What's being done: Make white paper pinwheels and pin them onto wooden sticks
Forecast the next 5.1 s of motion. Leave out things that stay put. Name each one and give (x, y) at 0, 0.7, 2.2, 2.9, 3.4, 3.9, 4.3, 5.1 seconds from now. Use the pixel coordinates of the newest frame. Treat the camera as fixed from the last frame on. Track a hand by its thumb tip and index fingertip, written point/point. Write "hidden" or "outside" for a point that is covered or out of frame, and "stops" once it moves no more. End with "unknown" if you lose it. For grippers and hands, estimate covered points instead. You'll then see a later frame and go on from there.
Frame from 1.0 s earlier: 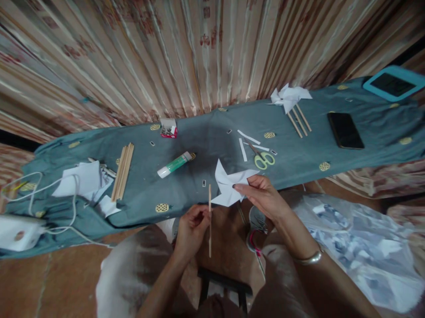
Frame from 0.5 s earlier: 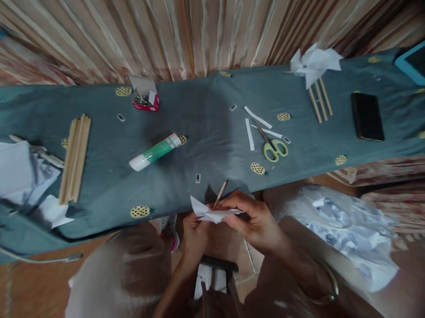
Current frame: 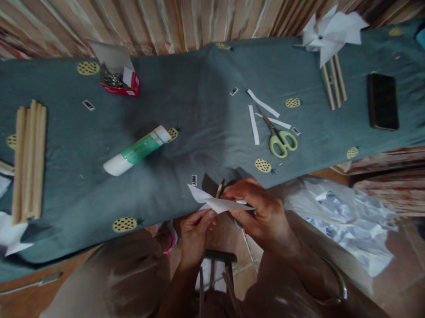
white paper pinwheel: (216, 204) (214, 199) (210, 189) (213, 183) (212, 178) (210, 184) (245, 184) (306, 155)
wooden stick: (214, 212) (214, 216) (211, 238) (218, 237) (219, 234) (216, 240) (236, 246) (279, 225)
left hand: (215, 210)/(215, 214) (214, 212)/(213, 216) (218, 222)/(213, 211) (224, 220)/(218, 216) (224, 218)/(217, 215) (224, 228)/(216, 218) (255, 238)/(236, 219) (311, 215)/(276, 195)
right hand: (227, 204)/(224, 204) (228, 198)/(222, 198) (217, 186)/(213, 184) (217, 183)/(219, 183) (214, 182)/(216, 174) (209, 184)/(227, 187) (249, 196)/(246, 179) (332, 158)/(291, 154)

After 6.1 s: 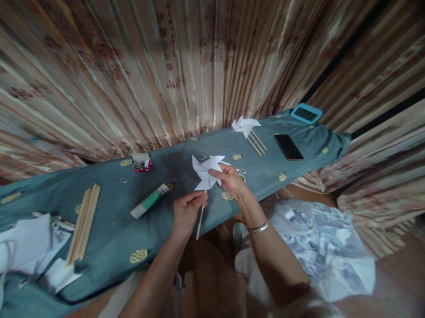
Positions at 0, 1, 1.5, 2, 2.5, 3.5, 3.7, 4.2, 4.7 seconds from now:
white paper pinwheel: (209, 172) (200, 169) (202, 169) (199, 167) (201, 169) (200, 168) (200, 169) (198, 165) (202, 164)
wooden stick: (203, 205) (197, 200) (196, 199) (198, 198) (196, 200) (196, 198) (196, 199) (196, 195) (194, 194)
left hand: (211, 195)/(207, 192) (206, 189)/(203, 190) (202, 190)/(201, 188) (203, 189)/(201, 187) (203, 191)/(200, 189) (201, 190)/(200, 188) (201, 190)/(200, 188) (202, 186)/(199, 185) (200, 185)/(197, 183)
right hand: (209, 171)/(208, 171) (199, 171)/(201, 168) (202, 169)/(203, 170) (199, 169)/(201, 167) (203, 166)/(205, 169) (201, 168)/(202, 168) (201, 169)/(202, 167) (201, 165)/(203, 170) (204, 166)/(204, 166)

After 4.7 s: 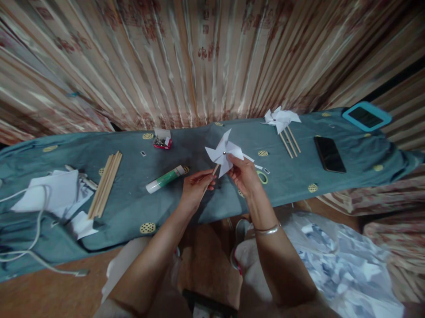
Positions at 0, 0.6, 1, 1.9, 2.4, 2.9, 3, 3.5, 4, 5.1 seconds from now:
white paper pinwheel: (224, 153) (223, 153) (225, 156) (227, 161) (228, 160) (226, 160) (225, 160) (220, 158) (213, 158) (215, 161)
wooden stick: (210, 183) (209, 182) (210, 184) (213, 188) (213, 188) (212, 189) (212, 189) (212, 190) (204, 190) (205, 191)
left hand: (218, 175)/(215, 172) (217, 176)/(215, 172) (219, 178)/(216, 174) (221, 181)/(220, 175) (222, 180)/(220, 176) (224, 180)/(219, 177) (224, 180)/(218, 177) (222, 182)/(217, 178) (220, 180)/(217, 177) (220, 183)/(216, 182)
right hand: (227, 155)/(227, 155) (228, 156)/(227, 155) (236, 151)/(237, 155) (229, 162)/(232, 162) (227, 163)/(230, 161) (225, 160)/(229, 162) (224, 159)/(228, 162) (221, 159)/(224, 161) (219, 158)/(222, 159) (218, 161)/(220, 164)

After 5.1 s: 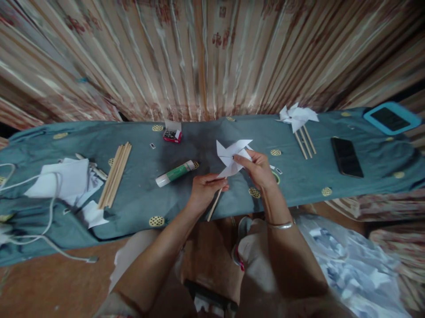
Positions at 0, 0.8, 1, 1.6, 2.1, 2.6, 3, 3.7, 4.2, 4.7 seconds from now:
white paper pinwheel: (233, 157) (224, 147) (217, 142) (206, 134) (288, 109) (284, 117) stops
wooden stick: (221, 189) (218, 182) (214, 178) (211, 171) (290, 135) (288, 138) (288, 139) (290, 143) stops
left hand: (233, 181)/(228, 179) (227, 172)/(220, 170) (222, 170)/(216, 166) (215, 163)/(209, 159) (216, 166)/(212, 159) (218, 169)/(215, 162) (220, 175)/(218, 168) unknown
right hand: (233, 158)/(233, 160) (234, 152)/(230, 159) (224, 166)/(221, 173) (207, 188)/(212, 186) (289, 148)/(287, 148) (290, 147)/(291, 147) (289, 147)/(292, 148) (224, 171)/(223, 168) stops

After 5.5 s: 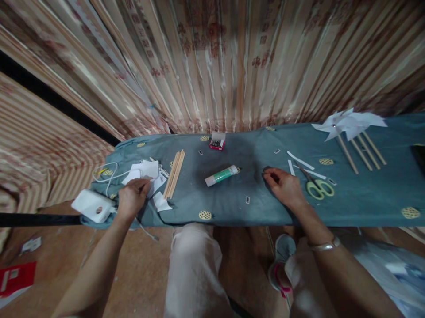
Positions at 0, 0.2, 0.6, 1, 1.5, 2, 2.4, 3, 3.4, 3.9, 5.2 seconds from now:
white paper square: (150, 170) (151, 170) (151, 171) (161, 165) (277, 191) (272, 188) (271, 186) (270, 189) (267, 192) stops
left hand: (149, 183)/(152, 185) (149, 183)/(151, 186) (148, 184)/(148, 187) (154, 179)/(155, 177) (268, 207)/(269, 204) (272, 205)/(271, 204) (260, 197)/(262, 196) (259, 185)/(258, 183) (258, 194)/(260, 181) (266, 205)/(273, 199) (269, 219)/(275, 201)
right hand: (266, 175)/(264, 174) (266, 175)/(263, 174) (266, 175)/(263, 174) (267, 176)/(263, 174) (287, 175)/(281, 174) (281, 205)/(274, 200) (279, 198)/(277, 192) (288, 196)/(281, 182) (278, 195)/(276, 196) (275, 191)/(275, 195) (273, 191)/(279, 193)

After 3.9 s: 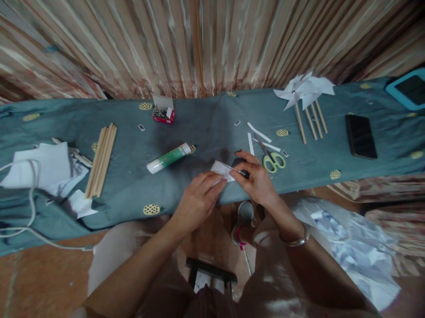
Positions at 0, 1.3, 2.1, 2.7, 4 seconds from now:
left hand: (219, 190)/(227, 182) (226, 201)/(231, 182) (204, 206)/(209, 189) (218, 182)/(233, 169) (215, 193)/(215, 191)
right hand: (231, 172)/(231, 175) (229, 172)/(235, 173) (244, 172)/(242, 169) (233, 177)/(230, 179) (234, 181)/(231, 183)

